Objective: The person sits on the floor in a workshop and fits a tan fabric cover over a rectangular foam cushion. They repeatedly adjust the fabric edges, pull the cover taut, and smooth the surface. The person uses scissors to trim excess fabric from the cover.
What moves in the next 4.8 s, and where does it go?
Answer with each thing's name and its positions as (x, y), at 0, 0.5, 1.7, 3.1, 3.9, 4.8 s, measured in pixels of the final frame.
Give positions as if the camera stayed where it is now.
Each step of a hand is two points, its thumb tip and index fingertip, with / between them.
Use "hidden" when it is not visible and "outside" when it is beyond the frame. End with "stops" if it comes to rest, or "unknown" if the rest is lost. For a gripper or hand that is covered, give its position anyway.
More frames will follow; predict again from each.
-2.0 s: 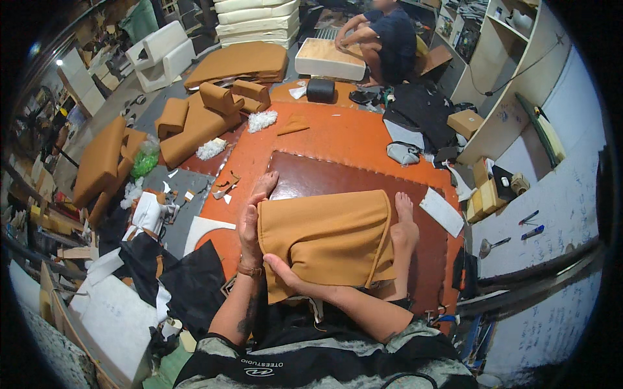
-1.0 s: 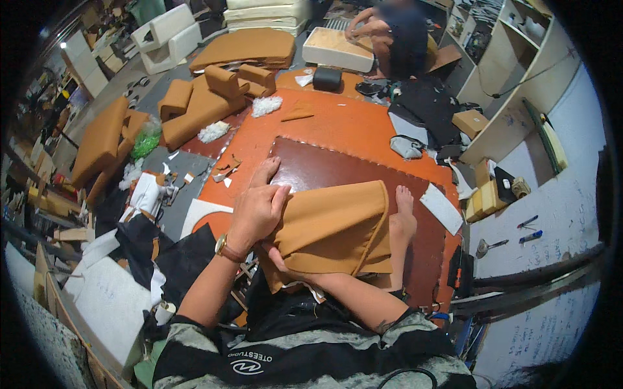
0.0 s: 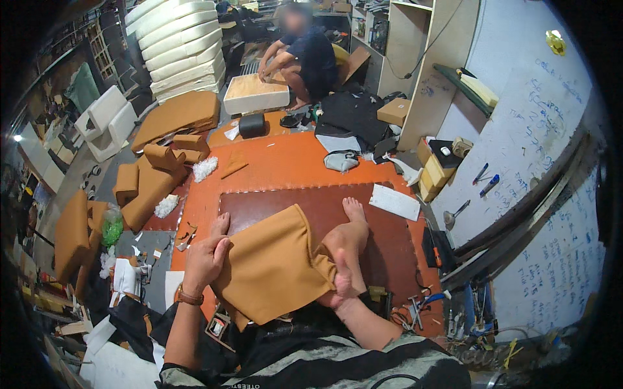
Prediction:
foam cushion with tan fabric cover: (271, 265) (268, 265) (307, 253) (300, 257) (314, 246) (303, 242)
left hand: (225, 241)/(228, 243) (233, 243)/(234, 237) (256, 232)/(263, 226) (251, 233)/(250, 215) (295, 204)/(295, 181) (283, 248)/(307, 234)
right hand: (346, 251)/(308, 247) (304, 240)/(294, 236) (270, 253)/(271, 242) (420, 300)/(418, 299) (397, 310)/(400, 313) (371, 276)/(378, 287)

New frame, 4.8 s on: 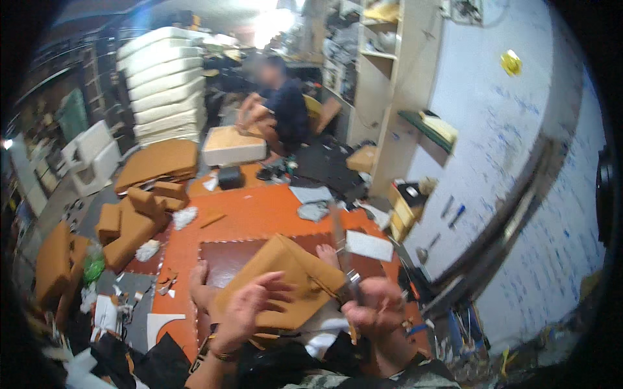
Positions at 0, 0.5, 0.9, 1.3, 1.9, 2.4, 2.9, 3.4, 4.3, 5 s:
large metal scissors: (349, 272) (213, 303) (247, 319) (251, 324) (266, 308) (287, 276) (349, 259) (318, 252) (321, 242) (244, 273)
black fabric scrap: hidden hidden outside outside outside outside outside outside (104, 367) (221, 326)
left hand: (261, 286)/(281, 276) (211, 299)/(219, 285) (246, 313)/(250, 293) (247, 318)/(250, 296) (234, 314)/(228, 291) (228, 319)/(234, 311) outside (174, 375)/(174, 376) (119, 375)/(121, 373) (226, 311)/(234, 294)
right hand: (341, 308)/(347, 316) (252, 339)/(238, 318) (260, 358)/(245, 333) (262, 354)/(251, 336) (270, 339)/(254, 315) (301, 291)/(272, 278) (369, 259)/(339, 244) (339, 248)/(307, 234) (345, 241)/(311, 223) (254, 294)/(233, 277)

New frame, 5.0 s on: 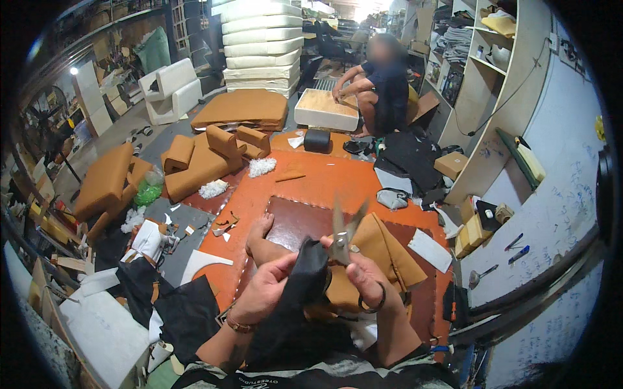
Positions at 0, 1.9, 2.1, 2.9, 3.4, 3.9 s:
large metal scissors: (342, 243) (354, 276) (349, 282) (367, 295) (370, 265) (394, 254)
black fabric scrap: (300, 292) (331, 308) (327, 314) (336, 334) (335, 314) (340, 306)
left hand: (304, 276)/(316, 260) (334, 305)/(341, 302) (334, 315)/(341, 307) (330, 298)/(351, 297) (338, 289)/(343, 306) (329, 307)/(314, 317)
right hand: (348, 268)/(325, 243) (351, 267)/(353, 266) (347, 281)/(350, 276) (339, 300)/(361, 284) (350, 257)/(365, 256) (398, 227)/(402, 239)

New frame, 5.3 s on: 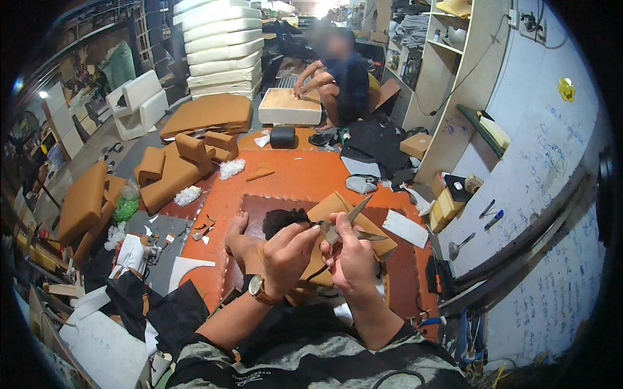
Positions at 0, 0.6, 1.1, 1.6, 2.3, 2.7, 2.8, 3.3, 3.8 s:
large metal scissors: (333, 233) (354, 243) (343, 243) (339, 241) (339, 242) (343, 242) (347, 244) (350, 254) (346, 246)
black fabric scrap: (284, 222) (288, 236) (290, 257) (312, 242) (309, 245) (308, 247) (308, 248) (293, 241) (298, 256)
left hand: (312, 235)/(315, 229) (275, 263)/(284, 257) (285, 287)/(290, 282) (311, 249)/(306, 237) (312, 250)/(307, 247) (313, 256)/(305, 253) (308, 257)/(305, 250) (280, 262)/(291, 260) (286, 259)/(295, 251)
right hand: (346, 214)/(332, 218) (358, 224)/(345, 233) (334, 232)/(328, 242) (343, 224)/(332, 227) (346, 224)/(334, 227) (341, 229)/(333, 237) (349, 228)/(340, 234) (350, 237)/(339, 244) (347, 231)/(352, 239)

